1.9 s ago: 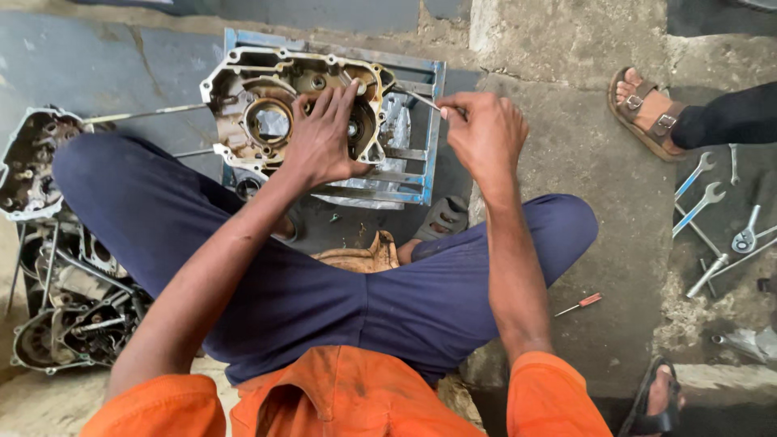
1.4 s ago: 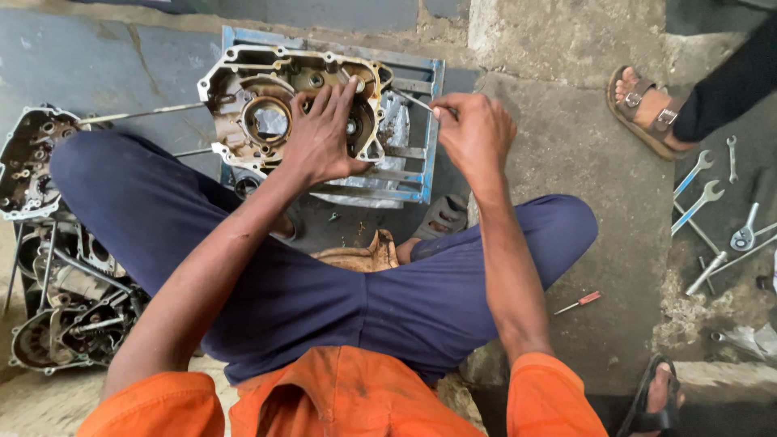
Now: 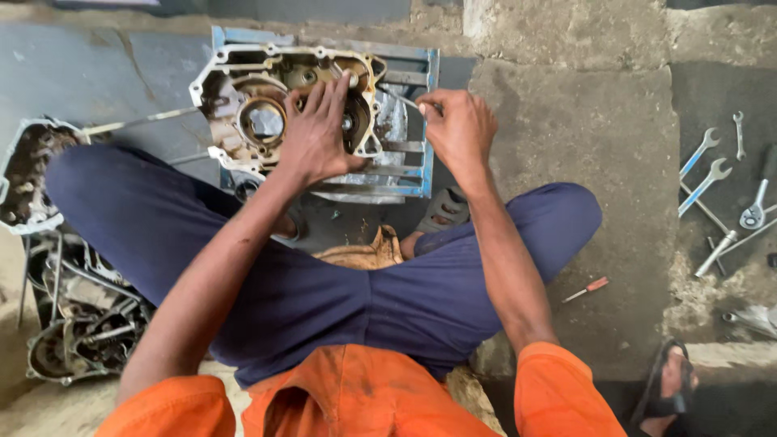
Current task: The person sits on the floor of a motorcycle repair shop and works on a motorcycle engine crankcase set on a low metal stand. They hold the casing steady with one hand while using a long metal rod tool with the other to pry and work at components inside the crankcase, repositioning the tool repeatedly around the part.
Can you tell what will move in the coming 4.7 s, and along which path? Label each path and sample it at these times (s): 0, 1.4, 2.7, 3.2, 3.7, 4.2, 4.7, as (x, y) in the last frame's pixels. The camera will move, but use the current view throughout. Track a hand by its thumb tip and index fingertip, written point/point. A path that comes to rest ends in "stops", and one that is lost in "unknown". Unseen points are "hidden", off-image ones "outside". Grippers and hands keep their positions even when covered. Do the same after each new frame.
long thin metal rod tool: (403, 100) (456, 64) (438, 111) (441, 117) (425, 120) (407, 79) (407, 82)
left hand: (364, 163)/(340, 70) (362, 162)/(336, 71) (375, 153)/(348, 69) (372, 151)/(354, 62) (376, 154)/(344, 56) (366, 159)/(337, 63) (358, 163)/(330, 70)
right hand: (425, 102)/(423, 96) (483, 84)/(479, 75) (460, 139)/(452, 115) (463, 142)/(458, 119) (462, 135)/(453, 120) (443, 92)/(432, 79) (442, 106)/(429, 93)

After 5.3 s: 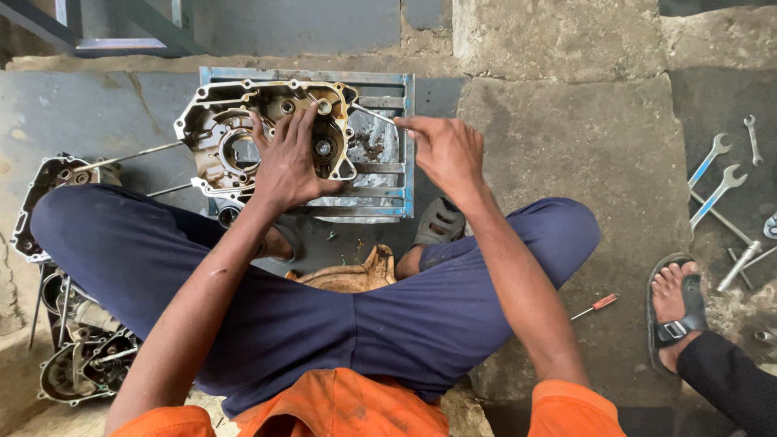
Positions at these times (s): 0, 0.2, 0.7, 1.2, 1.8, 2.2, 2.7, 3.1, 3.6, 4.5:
long thin metal rod tool: (376, 115) (381, 118) (378, 116) (376, 117) (378, 114) (379, 102) (373, 125) (412, 134) (397, 129) (385, 133)
left hand: (346, 190)/(308, 101) (346, 190)/(309, 101) (345, 191)/(310, 101) (347, 189)/(309, 99) (349, 187)/(314, 99) (347, 189)/(317, 99) (345, 192)/(319, 101) (331, 205)/(326, 112) stops
right hand: (411, 130)/(399, 118) (419, 133)/(405, 122) (410, 130)/(400, 121) (411, 130)/(395, 120) (407, 128)/(394, 117) (416, 126)/(398, 109) (407, 138)/(392, 129) (438, 140)/(428, 130) (435, 133)/(421, 128) (432, 130)/(409, 126)

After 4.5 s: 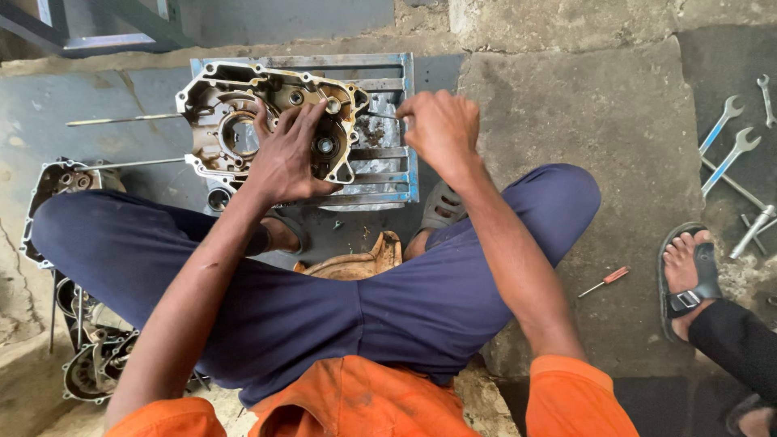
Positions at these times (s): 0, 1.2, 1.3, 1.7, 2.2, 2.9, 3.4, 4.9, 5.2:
engine crankcase half with two long studs: (271, 126) (272, 125) (271, 125) (273, 125) (275, 122) (273, 123) (277, 120) (258, 102) (214, 46)
long thin metal rod tool: (384, 115) (379, 151) (377, 151) (377, 151) (389, 148) (377, 158) (382, 151) (429, 78) (435, 63)
left hand: (333, 194)/(318, 96) (333, 187)/(322, 94) (333, 193)/(319, 98) (336, 191)/(321, 96) (340, 191)/(324, 94) (345, 193)/(320, 94) (340, 181)/(321, 85) (276, 153)/(279, 152) (164, 17)/(160, 43)
right hand: (433, 109)/(409, 107) (414, 155)/(400, 147) (408, 155)/(393, 147) (411, 161)/(396, 152) (426, 147)/(414, 143) (400, 171)/(392, 162) (410, 149)/(401, 146) (466, 94)/(463, 79) (470, 84)/(464, 71)

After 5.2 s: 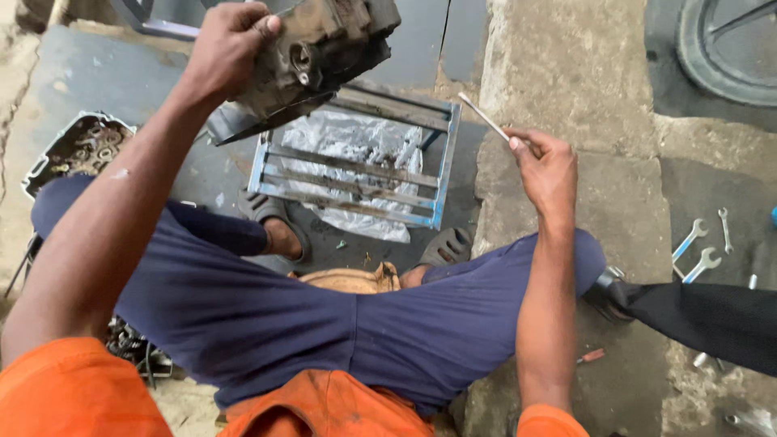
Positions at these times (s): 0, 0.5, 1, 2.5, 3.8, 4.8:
engine crankcase half with two long studs: (310, 55) (300, 98) (343, 161) (348, 136) (344, 140) (344, 141)
long thin metal rod tool: (486, 118) (494, 115) (494, 119) (440, 138) (431, 132) (426, 150)
left hand: (282, 20)/(266, 39) (319, 28)/(314, 24) (390, 105)/(376, 110) (385, 107)/(373, 85) (380, 110)/(375, 85) (378, 124)/(375, 98)
right hand: (510, 141)/(508, 131) (520, 142)/(517, 132) (521, 146)/(517, 135) (464, 149)/(458, 141) (448, 155)/(443, 149) (442, 169)/(441, 158)

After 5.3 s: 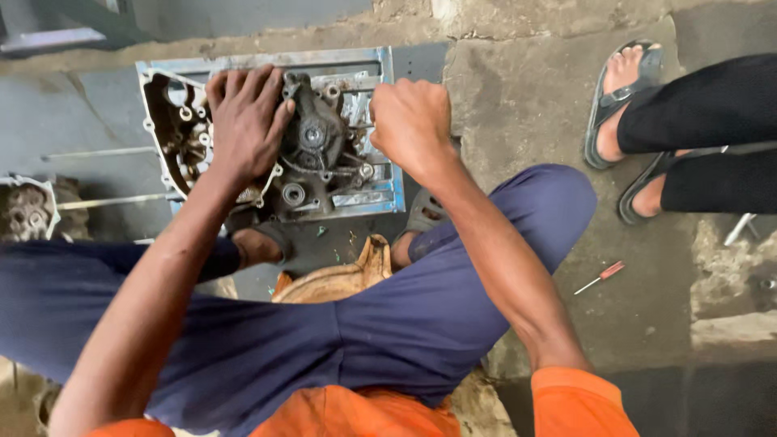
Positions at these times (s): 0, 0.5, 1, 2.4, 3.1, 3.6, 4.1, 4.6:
engine crankcase half with two long studs: (257, 142) (260, 142) (266, 131) (265, 133) (276, 128) (271, 129) (267, 134) (263, 133)
long thin metal rod tool: (362, 126) (365, 124) (352, 147) (318, 168) (330, 159) (335, 155) (325, 157) (336, 156)
left hand: (292, 105)/(276, 73) (294, 102)/(280, 65) (300, 91)/(284, 49) (332, 183)/(307, 71) (340, 180)/(313, 66) (339, 184)/(310, 66) (337, 190)/(309, 68) (324, 190)/(300, 56)
right hand: (389, 126)/(385, 119) (399, 112)/(392, 103) (408, 141)/(398, 130) (408, 177)/(394, 165) (374, 125)/(356, 123) (401, 152)/(390, 147) (385, 152)/(373, 146) (406, 160)/(392, 148)

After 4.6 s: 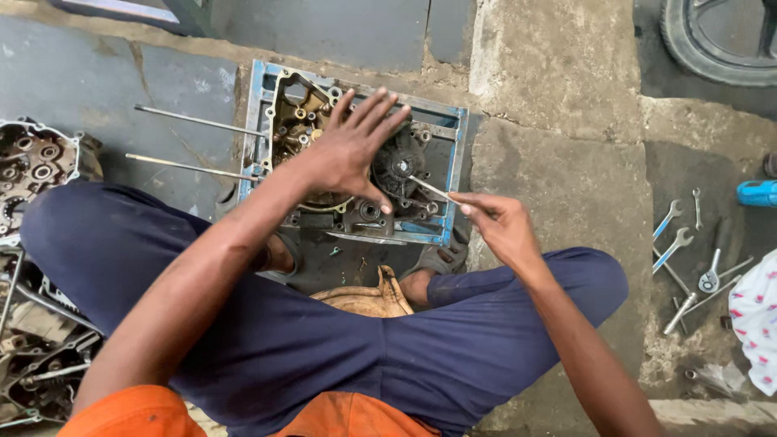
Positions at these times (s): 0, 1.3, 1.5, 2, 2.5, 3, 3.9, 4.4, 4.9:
engine crankcase half with two long studs: (350, 153) (344, 155) (345, 154) (335, 160) (335, 154) (338, 154) (333, 151) (341, 149) (344, 155)
long thin metal rod tool: (435, 189) (407, 172) (410, 175) (700, 189) (445, 188) stops
left hand: (387, 216)/(405, 101) (375, 206)/(373, 104) (378, 207)/(375, 103) (358, 206)/(360, 107) (355, 207)/(353, 108) (367, 210)/(361, 110) (362, 200)/(359, 102) (366, 180)/(374, 87) (373, 178)/(370, 80)
right hand: (463, 207)/(453, 194) (449, 171)/(431, 167) (438, 181)/(428, 177) (689, 219)/(692, 200) (443, 198)/(436, 179) (429, 220)/(421, 210) (580, 278)/(590, 276) (630, 264)/(640, 260) (740, 256)/(756, 249)

